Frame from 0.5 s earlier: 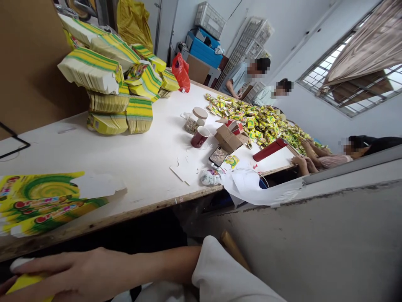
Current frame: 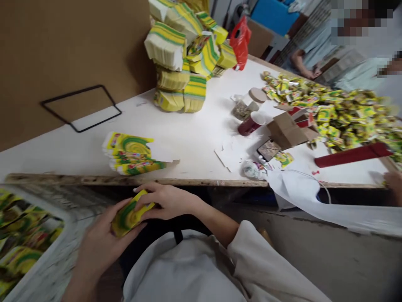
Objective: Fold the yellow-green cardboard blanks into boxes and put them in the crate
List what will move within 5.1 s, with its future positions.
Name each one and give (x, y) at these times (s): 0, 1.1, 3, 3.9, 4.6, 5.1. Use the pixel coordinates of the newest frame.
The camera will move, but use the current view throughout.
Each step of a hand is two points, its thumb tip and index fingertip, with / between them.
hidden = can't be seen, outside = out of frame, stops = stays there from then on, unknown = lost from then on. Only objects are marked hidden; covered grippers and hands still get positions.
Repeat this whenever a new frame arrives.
yellow-green cardboard box: (130, 145) (113, 154) (131, 220) (132, 216) hidden hidden
left hand: (142, 222)/(129, 202) (74, 217)/(108, 195) (151, 219)/(129, 200) (141, 223)/(129, 204) (74, 219)/(72, 212) (114, 212)/(114, 204)
right hand: (138, 219)/(135, 211) (142, 169)/(138, 154) (140, 217)/(112, 204) (143, 224)/(133, 218) (148, 156)/(144, 146) (149, 157)/(142, 146)

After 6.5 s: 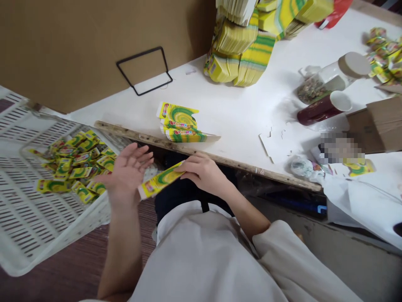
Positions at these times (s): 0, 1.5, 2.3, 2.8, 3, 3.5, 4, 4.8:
yellow-green cardboard box: (162, 180) (173, 174) (158, 167) hidden hidden hidden hidden hidden
yellow-green cardboard box: (178, 114) (178, 114) (178, 114) (177, 115) (178, 114) (158, 161) (144, 169) (174, 170)
left hand: (113, 165)/(138, 148) (179, 185)/(169, 159) (168, 178)/(152, 160) (150, 163)/(151, 159) (155, 163)/(156, 160) (154, 165)/(162, 151) (114, 169)/(148, 160) (183, 187)/(173, 161)
right hand: (178, 175)/(173, 174) (179, 183)/(172, 177) (168, 180)/(169, 149) (192, 124)/(190, 115) (191, 123)/(192, 121) (182, 159)/(181, 155) (158, 203)/(161, 175) (177, 174)/(169, 155)

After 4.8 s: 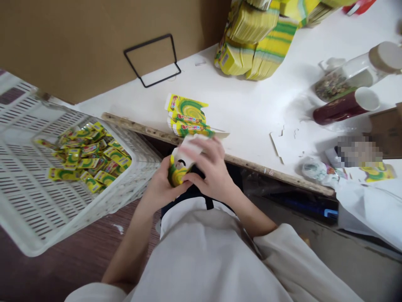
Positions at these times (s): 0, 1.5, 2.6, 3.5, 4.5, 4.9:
yellow-green cardboard box: (181, 166) (119, 159) hidden hidden hidden hidden
yellow-green cardboard box: (187, 107) (187, 107) (155, 162) (183, 175) (186, 169) (186, 169)
left hand: (189, 184)/(179, 156) (128, 176)/(137, 157) (138, 158)/(158, 154) (187, 191)/(185, 167) (190, 179)/(180, 160) (190, 181)/(183, 156)
right hand: (184, 170)/(177, 151) (189, 156)/(192, 137) (164, 193)/(171, 171) (188, 175)/(175, 175) (191, 168)/(182, 147) (192, 177)/(185, 170)

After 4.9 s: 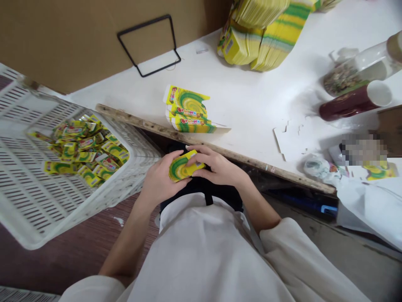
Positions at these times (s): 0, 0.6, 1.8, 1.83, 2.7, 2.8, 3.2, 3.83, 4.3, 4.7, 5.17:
yellow-green cardboard box: (187, 99) (186, 100) (177, 113) (172, 126) (169, 165) (173, 169) (189, 165) (182, 169) (183, 163) (181, 165) (161, 159)
left hand: (189, 177)/(182, 152) (121, 164)/(154, 153) (169, 159)/(178, 149) (166, 159)/(175, 148) (129, 169)/(149, 142) (152, 189)/(149, 136) (196, 177)/(187, 155) (190, 174)/(180, 151) (187, 175)/(182, 152) (184, 177)/(179, 155) (162, 172)/(152, 154)
right hand: (191, 173)/(184, 167) (202, 111)/(202, 102) (198, 131)/(198, 114) (194, 140)/(193, 123) (194, 160)/(183, 160) (196, 163)/(181, 168) (193, 154)/(186, 131) (189, 167)/(173, 152) (192, 172)/(183, 163) (188, 173)/(183, 168) (182, 158)/(183, 137)

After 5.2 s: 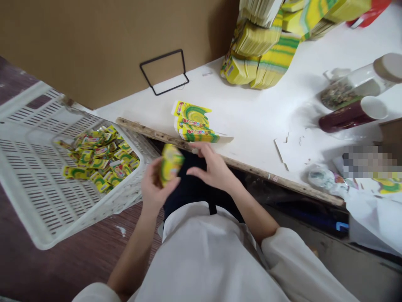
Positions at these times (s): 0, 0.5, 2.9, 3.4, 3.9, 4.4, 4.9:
yellow-green cardboard box: (192, 112) (191, 114) hidden (188, 171) (187, 164) (190, 170) (109, 157)
left hand: (171, 176)/(163, 160) (160, 159)/(163, 157) unknown
right hand: (189, 163)/(190, 145) (207, 126)/(204, 117) (188, 165)/(195, 136) (181, 174)/(178, 148) (188, 170)/(178, 152) (194, 179)/(190, 170) (210, 130)/(211, 119)

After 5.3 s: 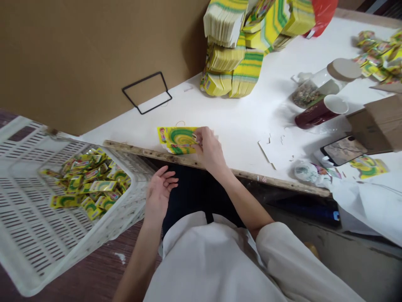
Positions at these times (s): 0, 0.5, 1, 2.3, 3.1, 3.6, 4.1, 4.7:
yellow-green cardboard box: (179, 137) (151, 189) (166, 180) (182, 181) (180, 180) hidden hidden hidden
yellow-green cardboard box: hidden (181, 135) (181, 135) (181, 135) (181, 135) (180, 135) (159, 178) (154, 182)
left hand: (160, 177)/(165, 167) (123, 195)/(152, 179) (145, 184)/(156, 169) (184, 191)/(175, 174) (186, 190)/(171, 170) (119, 189)/(139, 180) (145, 178)/(151, 162) (142, 181)/(158, 164)
right hand: (195, 146)/(192, 137) (163, 214)/(167, 184) (183, 180)/(181, 182) (189, 183)/(180, 176) (187, 186)/(184, 162) (195, 140)/(191, 131) (185, 175)/(180, 168) (177, 196)/(179, 177)

